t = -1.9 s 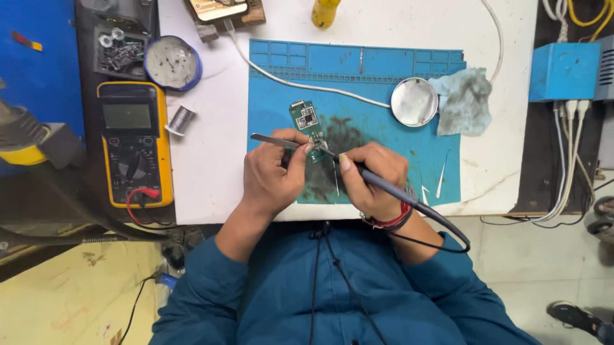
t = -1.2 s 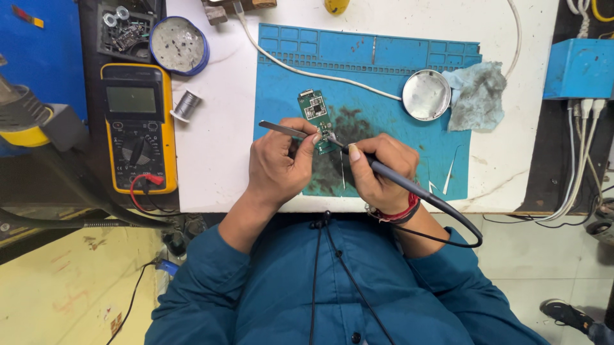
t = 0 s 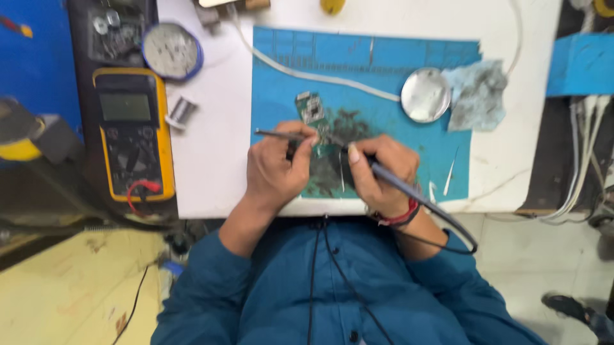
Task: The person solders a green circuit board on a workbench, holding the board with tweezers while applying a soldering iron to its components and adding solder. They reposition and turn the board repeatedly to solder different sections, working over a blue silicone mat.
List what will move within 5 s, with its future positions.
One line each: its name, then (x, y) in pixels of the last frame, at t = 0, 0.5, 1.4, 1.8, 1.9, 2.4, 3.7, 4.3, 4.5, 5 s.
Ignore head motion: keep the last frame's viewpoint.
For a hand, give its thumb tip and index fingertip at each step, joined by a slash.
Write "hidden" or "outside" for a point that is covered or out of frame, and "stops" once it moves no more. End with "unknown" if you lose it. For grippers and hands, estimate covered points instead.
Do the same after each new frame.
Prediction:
metal tweezers: (288, 135) (289, 138) (288, 137) (287, 138) (288, 138) (269, 134) (278, 139) stops
soldering iron: (389, 175) (387, 177) (387, 177) (387, 180) (386, 180) (386, 183) (373, 191) stops
right hand: (353, 148)/(356, 151) (351, 148)/(355, 150) (352, 147)/(355, 149) (349, 151)/(354, 154) (348, 151)/(352, 154) (352, 150)/(354, 140) (339, 163)/(347, 159) stops

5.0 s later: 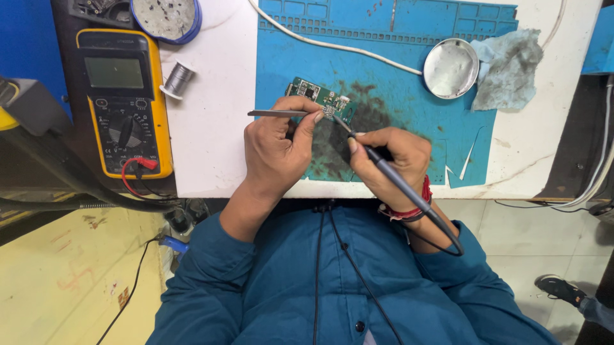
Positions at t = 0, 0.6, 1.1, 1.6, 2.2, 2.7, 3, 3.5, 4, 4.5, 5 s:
metal tweezers: (286, 113) (286, 113) (286, 114) (285, 114) (269, 112) (277, 110) (283, 114) stops
soldering iron: (390, 172) (390, 171) (389, 172) (392, 169) (393, 171) (370, 166) (393, 169) stops
left hand: (317, 111)/(313, 109) (317, 111)/(313, 109) (317, 111)/(313, 109) (317, 110)/(314, 108) (311, 107)/(306, 98) (308, 105)/(303, 104) (316, 109)/(310, 106) stops
right hand: (354, 142)/(361, 137) (354, 139)/(361, 135) (354, 140)/(361, 135) (354, 138)/(360, 132) (360, 138)/(369, 128) (343, 138)/(356, 109) (357, 134)/(369, 124) (353, 141)/(358, 133) stops

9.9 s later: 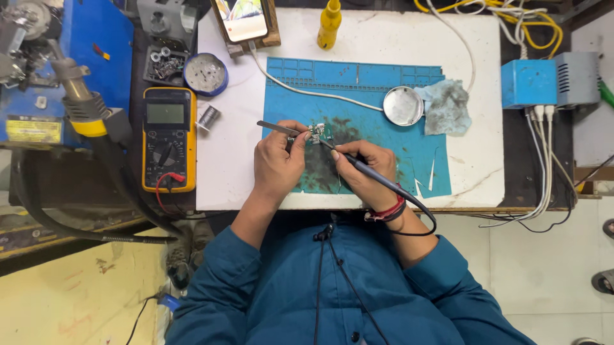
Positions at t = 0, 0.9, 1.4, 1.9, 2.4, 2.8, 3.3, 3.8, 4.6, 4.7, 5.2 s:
metal tweezers: (285, 129) (285, 130) (285, 131) (286, 132) (286, 133) (286, 133) (286, 133) (284, 133) (284, 132) (285, 133) (272, 132)

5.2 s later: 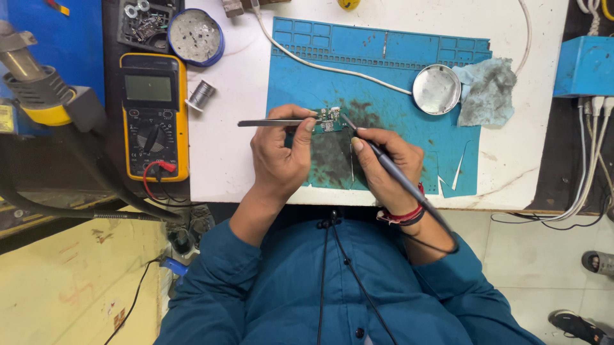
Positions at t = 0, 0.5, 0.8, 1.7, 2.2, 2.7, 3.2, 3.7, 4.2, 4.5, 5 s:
green circuit board: (317, 121) (326, 125) (326, 124) (325, 121) (326, 121) (325, 121) (325, 119) (327, 133) stops
metal tweezers: (278, 123) (278, 120) (280, 116) (291, 121) (292, 121) (272, 119) (262, 118) (274, 117) (280, 118) stops
soldering iron: (393, 171) (360, 170) (357, 170) (383, 171) (382, 172) (378, 174) (347, 155) (362, 158) (375, 162) (385, 163) (384, 165)
left hand: (313, 118)/(308, 115) (308, 121)/(308, 115) (307, 120)/(312, 116) (315, 119)/(316, 116) (317, 119)/(316, 117) (306, 116)/(305, 112) (292, 113)/(288, 105) (303, 114)/(302, 111) (308, 114)/(305, 111) stops
right hand: (357, 141)/(359, 130) (342, 146)/(345, 119) (343, 148)/(344, 118) (350, 146)/(357, 137) (349, 145)/(355, 137) (349, 142)/(351, 127) (328, 147)/(339, 110) (345, 141)/(347, 114) (350, 140)/(362, 121) (350, 145)/(356, 135) (347, 146)/(352, 138)

